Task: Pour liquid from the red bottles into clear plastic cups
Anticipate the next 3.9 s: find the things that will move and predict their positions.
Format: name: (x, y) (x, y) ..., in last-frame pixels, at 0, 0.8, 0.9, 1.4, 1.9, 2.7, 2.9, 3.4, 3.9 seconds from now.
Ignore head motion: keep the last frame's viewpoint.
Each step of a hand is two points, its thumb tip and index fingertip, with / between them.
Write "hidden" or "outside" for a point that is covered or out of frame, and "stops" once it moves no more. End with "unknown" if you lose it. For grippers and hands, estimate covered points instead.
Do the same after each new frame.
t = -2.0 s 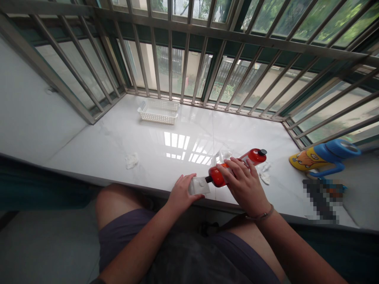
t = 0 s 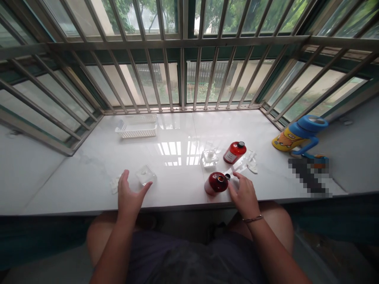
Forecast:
red bottle: (216, 184) (215, 184) (217, 183) (217, 183) (217, 183) (217, 182) (217, 182) (216, 182) (231, 176)
black bottle cap: (227, 177) (232, 179) (231, 179) (222, 179) (222, 179) (222, 179) (222, 179) (222, 180) (241, 169)
left hand: (149, 181)/(127, 170) (227, 202)/(214, 168) (227, 196)/(219, 167) (224, 192)/(221, 170) (223, 191)/(219, 170) (225, 193)/(220, 169) (226, 192)/(219, 169) (222, 190)/(220, 171) (212, 200)/(205, 174)
right hand: (229, 182)/(232, 173) (233, 184)/(235, 168) (233, 183)/(231, 167) (224, 183)/(222, 166) (220, 185)/(231, 169) (229, 186)/(234, 174) (229, 187)/(234, 174) (223, 182)/(229, 180) (241, 171)/(249, 170)

